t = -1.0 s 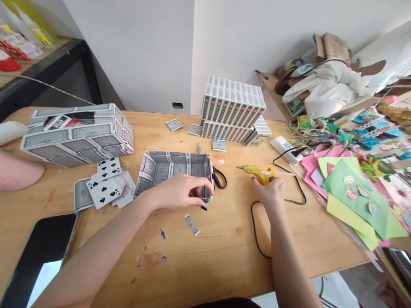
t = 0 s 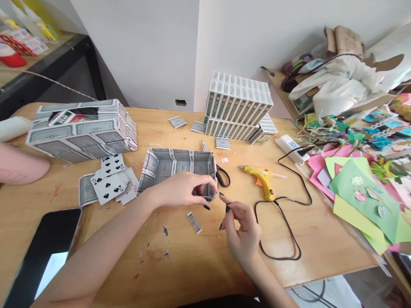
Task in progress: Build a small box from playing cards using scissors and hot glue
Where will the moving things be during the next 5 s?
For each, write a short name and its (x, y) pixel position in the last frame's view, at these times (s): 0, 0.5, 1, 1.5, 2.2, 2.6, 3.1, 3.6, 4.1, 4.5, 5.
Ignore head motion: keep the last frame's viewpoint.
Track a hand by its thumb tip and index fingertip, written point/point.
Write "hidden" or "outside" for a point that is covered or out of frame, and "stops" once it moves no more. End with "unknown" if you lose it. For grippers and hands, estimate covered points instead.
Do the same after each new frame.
open playing-card box: (178, 172) (178, 172) (178, 171) (178, 171) (178, 172) (178, 172) (178, 169) (176, 179) (168, 177) (173, 178) (177, 178)
left hand: (209, 205)/(215, 195) (209, 206)/(215, 194) (209, 205)/(215, 194) (211, 205)/(215, 194) (208, 205)/(215, 192) (209, 206)/(215, 192) (206, 189)/(219, 182) (199, 165)/(215, 152) (195, 163)/(208, 148) (201, 168)/(210, 155) (204, 166)/(215, 144)
right hand: (229, 212)/(229, 209) (226, 214)/(224, 210) (222, 216)/(219, 211) (205, 239)/(194, 235) (203, 246)/(193, 237) (206, 239)/(197, 240) (222, 213)/(223, 195) (210, 193)/(219, 162) (188, 194)/(201, 158) (201, 196)/(199, 159) (221, 191)/(235, 155)

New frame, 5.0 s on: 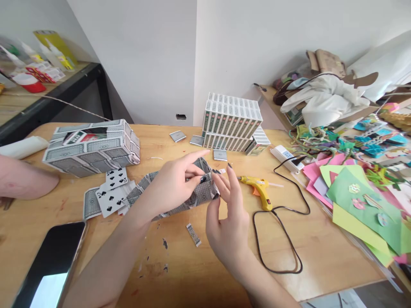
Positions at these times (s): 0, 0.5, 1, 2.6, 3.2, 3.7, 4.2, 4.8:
open playing-card box: (177, 190) (177, 204) (199, 220) (209, 222) (200, 224) (202, 224) (202, 225) (208, 214)
left hand: (201, 178)/(211, 158) (205, 177)/(214, 170) (202, 179)/(205, 166) (216, 192)/(218, 184) (206, 189)/(210, 176) (199, 182)/(206, 183) (198, 185)/(201, 191) (176, 163)/(181, 163)
right hand: (216, 201)/(226, 169) (217, 197)/(221, 169) (215, 194)/(203, 168) (283, 195)/(297, 173) (219, 192)/(217, 169) (219, 194)/(219, 172) (218, 197)/(217, 175) (222, 190)/(232, 163)

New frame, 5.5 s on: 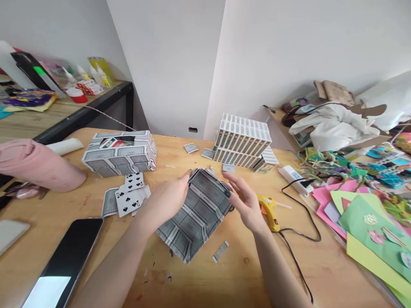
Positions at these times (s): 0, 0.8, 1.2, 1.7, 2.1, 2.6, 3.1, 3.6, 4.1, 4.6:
open playing-card box: (195, 214) (187, 194) (188, 194) (190, 194) (190, 194) (190, 193) (190, 194) (190, 193) (191, 191) (193, 191)
left hand: (184, 185)/(192, 176) (199, 181)/(210, 179) (199, 182)/(211, 184) (200, 183)/(213, 186) (200, 184)/(214, 188) (202, 187)/(215, 189) (199, 191)/(215, 190) (202, 189)/(216, 190) (211, 200)/(219, 185) (216, 196)/(220, 187)
right hand: (229, 193)/(224, 175) (209, 191)/(216, 167) (208, 194)/(211, 173) (209, 194)/(212, 173) (208, 196)/(212, 174) (208, 196)/(212, 174) (208, 197)/(211, 176) (209, 195)/(211, 176) (213, 191)/(218, 171) (216, 191)/(219, 172)

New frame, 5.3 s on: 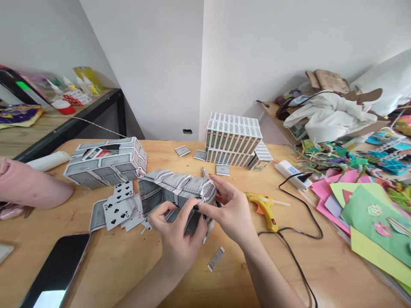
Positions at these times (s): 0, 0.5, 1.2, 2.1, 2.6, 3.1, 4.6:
open playing-card box: (177, 200) (181, 205) (184, 206) (184, 204) stops
yellow hot glue gun: (265, 206) (265, 206) (263, 203) (257, 213) (259, 212) stops
left hand: (197, 212)/(196, 200) (204, 221)/(207, 213) (210, 225)/(213, 221) (208, 224)/(213, 217) (208, 224)/(213, 217) (209, 224)/(212, 216) (211, 223)/(212, 213)
right hand: (196, 205)/(208, 177) (219, 208)/(223, 184) (259, 205)/(264, 209) (260, 222)/(269, 236) (265, 221)/(270, 232) (268, 220)/(272, 236) (249, 222)/(273, 235)

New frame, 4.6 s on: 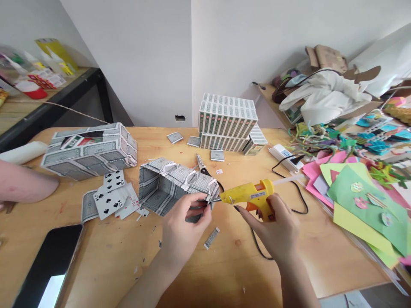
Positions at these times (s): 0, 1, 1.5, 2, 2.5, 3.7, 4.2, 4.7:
open playing-card box: (178, 188) (178, 189) (178, 188) (178, 188) (178, 187) (186, 186) stops
yellow hot glue gun: (253, 195) (255, 195) (255, 199) (271, 184) (260, 186) (273, 178) (261, 178) (248, 181)
left hand: (204, 208)/(205, 198) (205, 207)/(206, 198) (206, 207)/(207, 197) (206, 207)/(206, 197) (205, 207)/(206, 197) (221, 196)/(225, 192) stops
right hand: (242, 204)/(264, 214) (259, 206)/(270, 224) (261, 208)/(270, 229) (263, 192)/(277, 203) (252, 190)/(271, 187) (268, 191)/(287, 185) (263, 189)/(273, 183) (261, 189)/(260, 185)

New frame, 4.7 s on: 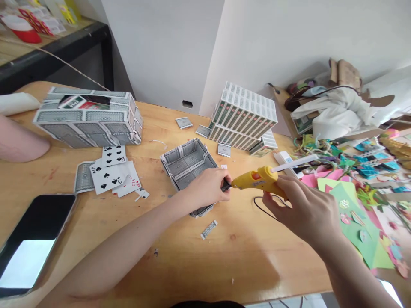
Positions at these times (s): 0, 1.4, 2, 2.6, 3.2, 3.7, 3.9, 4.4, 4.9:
yellow hot glue gun: (260, 181) (263, 182) (263, 182) (268, 184) (269, 191) (260, 187) (272, 194) (279, 197) (264, 185)
left hand: (228, 192)/(231, 189) (228, 194)/(231, 189) (227, 193)/(231, 189) (227, 194)/(231, 189) (228, 193)/(231, 188) (228, 194)/(231, 187) (228, 194)/(231, 187) (224, 194)/(228, 189) (204, 187)/(208, 177)
right hand: (273, 191)/(273, 187) (276, 193)/(279, 190) (278, 193)/(280, 190) (279, 197)/(283, 193) (273, 204)/(279, 202) (276, 200)/(273, 196) (277, 206)/(281, 203) (269, 209)/(287, 210) (254, 200)/(269, 197)

